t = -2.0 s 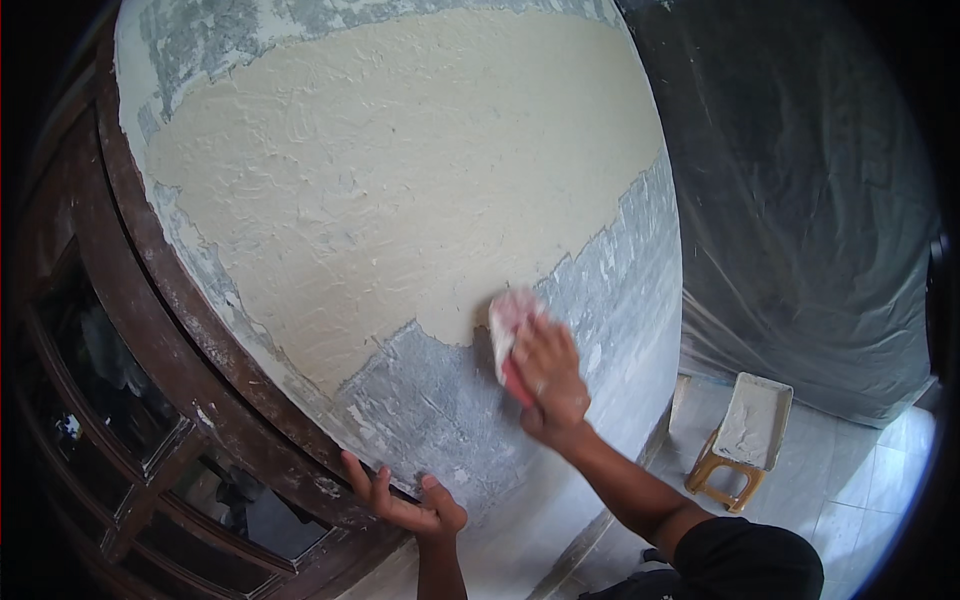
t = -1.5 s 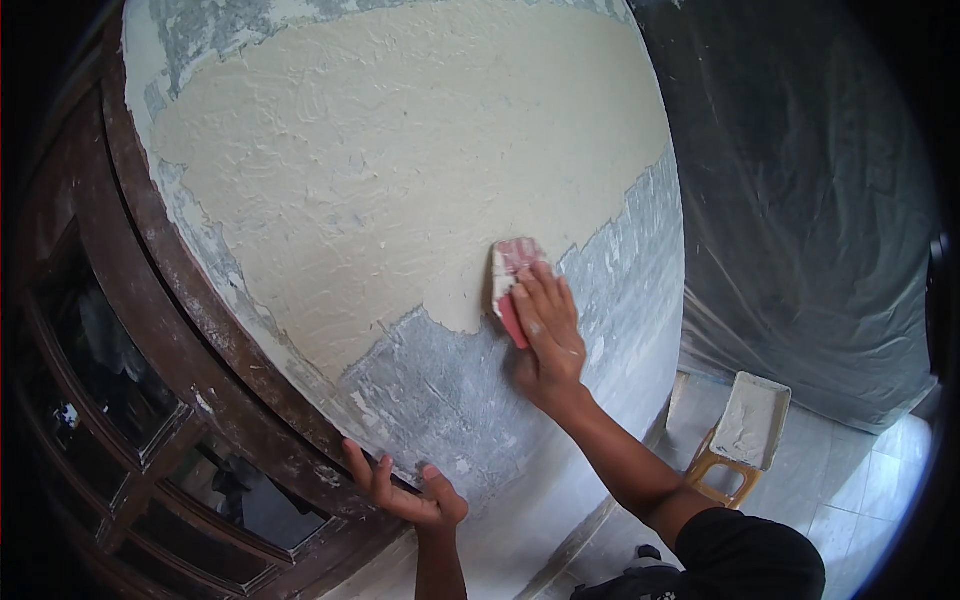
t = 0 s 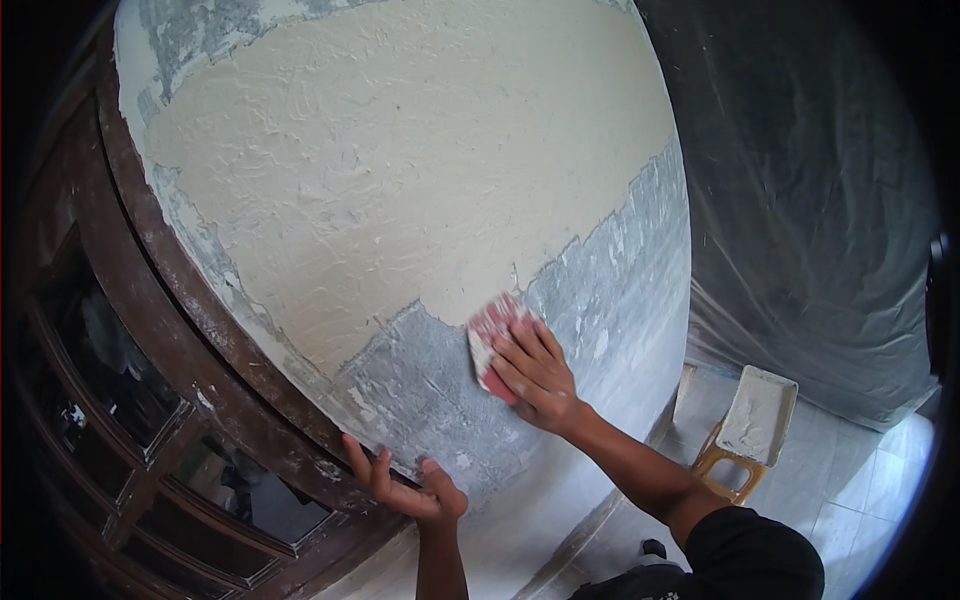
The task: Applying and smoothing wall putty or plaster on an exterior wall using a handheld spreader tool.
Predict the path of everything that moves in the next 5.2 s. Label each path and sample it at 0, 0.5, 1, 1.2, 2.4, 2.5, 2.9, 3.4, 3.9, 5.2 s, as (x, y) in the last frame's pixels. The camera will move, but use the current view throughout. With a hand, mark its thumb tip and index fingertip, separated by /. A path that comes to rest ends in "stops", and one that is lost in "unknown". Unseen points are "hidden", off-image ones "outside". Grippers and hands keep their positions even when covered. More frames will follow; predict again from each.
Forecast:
red plastic putty spreader: (502, 346) (521, 322) (533, 334) (527, 302) (523, 339) (520, 307) (521, 314) (502, 359) (480, 339) (491, 307)
right hand: (507, 370)/(489, 352) (520, 357)/(509, 339) (533, 355)/(521, 336) (530, 341)/(518, 316) (514, 373)/(511, 347) (519, 353)/(517, 324) (525, 350)/(517, 323) (498, 390)/(490, 366) (489, 374)/(469, 356) (499, 354)/(483, 331)

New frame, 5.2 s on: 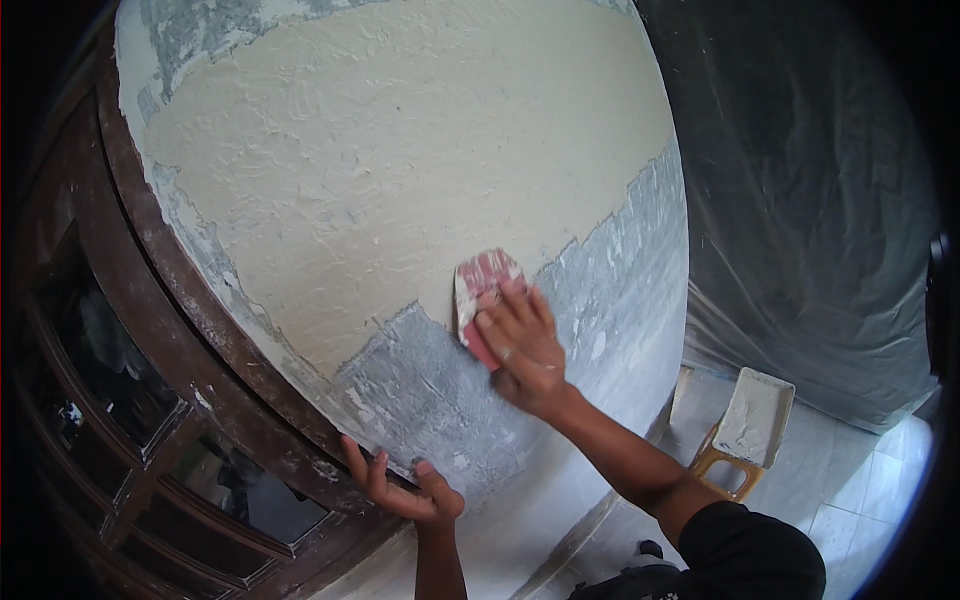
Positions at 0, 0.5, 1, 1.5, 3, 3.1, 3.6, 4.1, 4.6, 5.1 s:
red plastic putty spreader: (489, 306) (516, 331) (536, 248) (521, 309) (776, 397) (778, 400) (767, 423) (742, 452) (731, 459) (749, 452)
left hand: (419, 464)/(380, 452) (416, 466)/(379, 453) (415, 468)/(379, 453) (417, 464)/(380, 450) (749, 408)/(748, 417) (751, 412)/(751, 420) (747, 425)/(744, 436) (735, 452)/(726, 459) (727, 456)/(721, 464) (691, 454)/(690, 460)
right hand: (497, 353)/(481, 330) (519, 347)/(512, 322) (537, 301)/(526, 258) (525, 356)/(511, 321) (752, 423)/(765, 393) (753, 425)/(766, 396) (747, 434)/(763, 411) (734, 460)/(744, 444) (730, 464)/(735, 451) (742, 452)/(748, 444)

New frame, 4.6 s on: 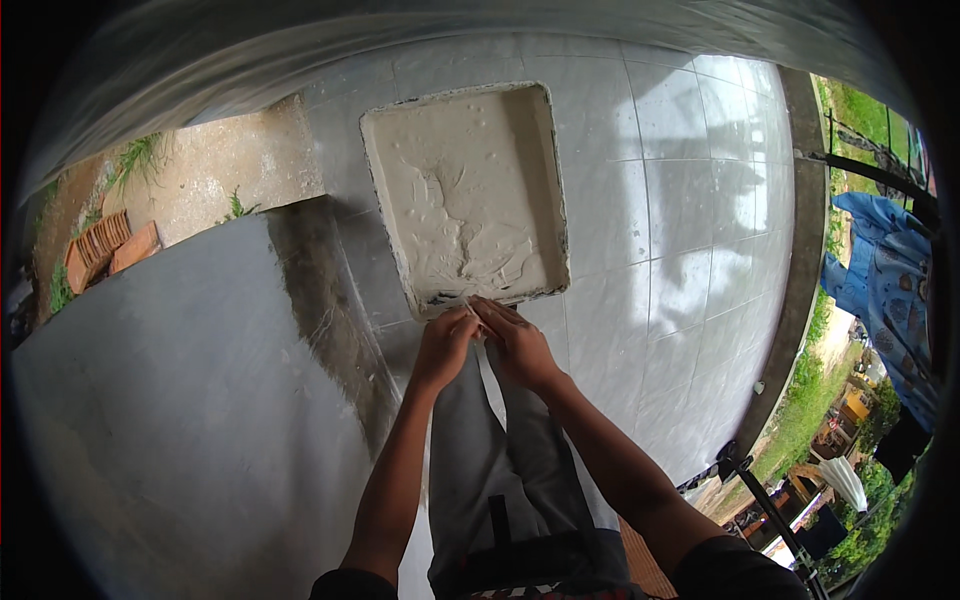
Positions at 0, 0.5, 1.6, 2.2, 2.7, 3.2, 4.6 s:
red plastic putty spreader: (480, 316) (504, 265) (467, 283) (439, 489) hidden hidden hidden
left hand: (468, 319)/(467, 334) (400, 328)/(407, 329) (394, 385)/(399, 383) (327, 483)/(322, 463) unknown
right hand: (484, 330)/(476, 297) (489, 273)/(491, 248) (453, 296)/(456, 269) (503, 488)/(381, 439) unknown

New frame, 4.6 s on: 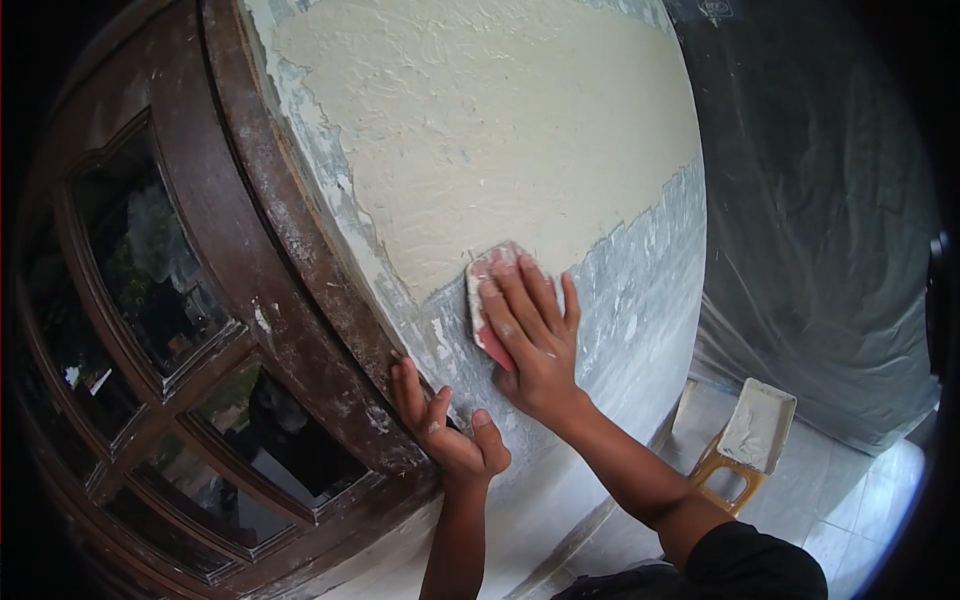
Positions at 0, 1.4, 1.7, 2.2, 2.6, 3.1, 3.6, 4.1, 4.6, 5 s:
red plastic putty spreader: (502, 303) (504, 311) (514, 314) (508, 356) (510, 362) (494, 324) (511, 351) (504, 340) (498, 334) (494, 331)
right hand: (490, 338)/(486, 292) (491, 350)/(487, 308) (494, 354)/(495, 314) (488, 372)/(482, 338) (489, 377)/(487, 341) (485, 358)/(480, 323) (489, 374)/(483, 342) (487, 366)/(483, 333) stops

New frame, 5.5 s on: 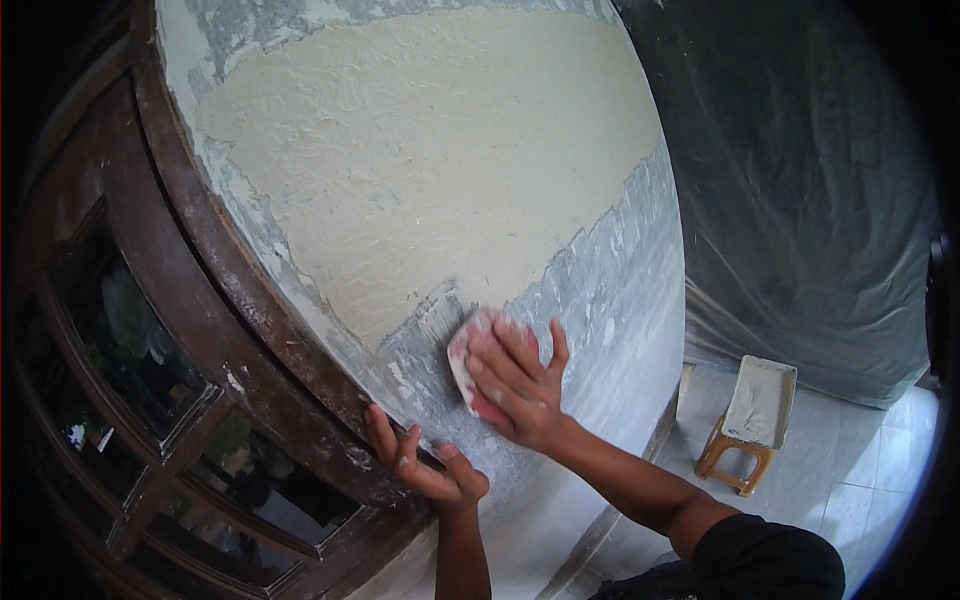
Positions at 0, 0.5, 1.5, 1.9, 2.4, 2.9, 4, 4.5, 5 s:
red plastic putty spreader: (490, 364) (486, 380) (578, 395) (699, 397) (767, 464) (770, 447) (758, 433) (744, 430) (763, 441)
left hand: (445, 442)/(415, 424) (446, 446)/(415, 428) (540, 468)/(510, 453) (675, 419)/(663, 395) (723, 458)/(721, 445) (721, 444)/(722, 439) (702, 446)/(702, 446) (699, 451)/(697, 452) (711, 442)/(708, 443)
right hand: (469, 387)/(459, 358) (471, 394)/(460, 362) (581, 420)/(567, 388) (699, 406)/(691, 391) (768, 458)/(764, 456) (770, 445)/(769, 442) (747, 436)/(752, 428) (740, 432)/(744, 424) (769, 437)/(765, 436)

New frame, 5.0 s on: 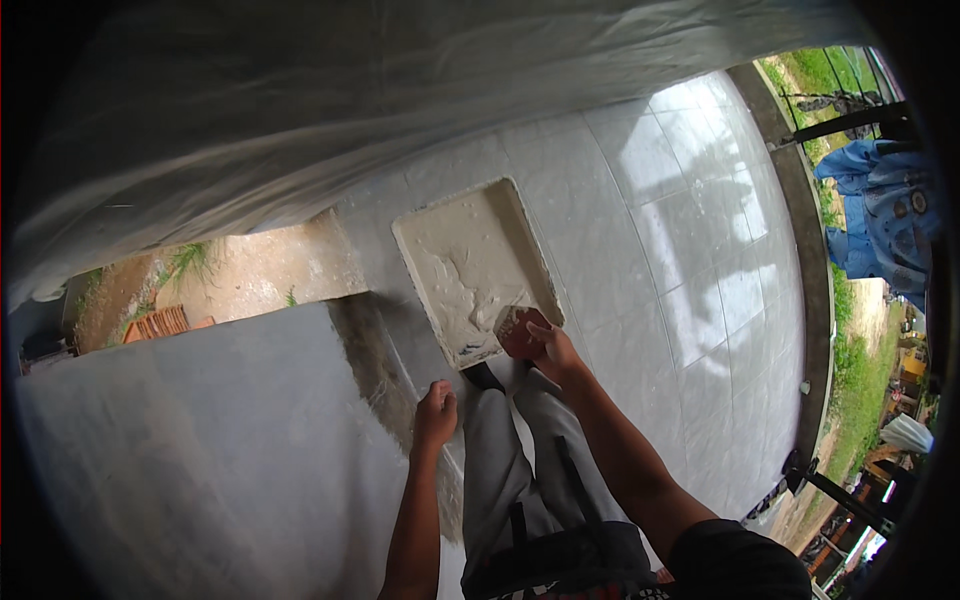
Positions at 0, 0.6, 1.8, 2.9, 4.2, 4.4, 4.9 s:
left hand: (449, 393)/(446, 385) (397, 398)/(382, 370) unknown
right hand: (528, 323)/(518, 316) (562, 320)/(513, 287) unknown

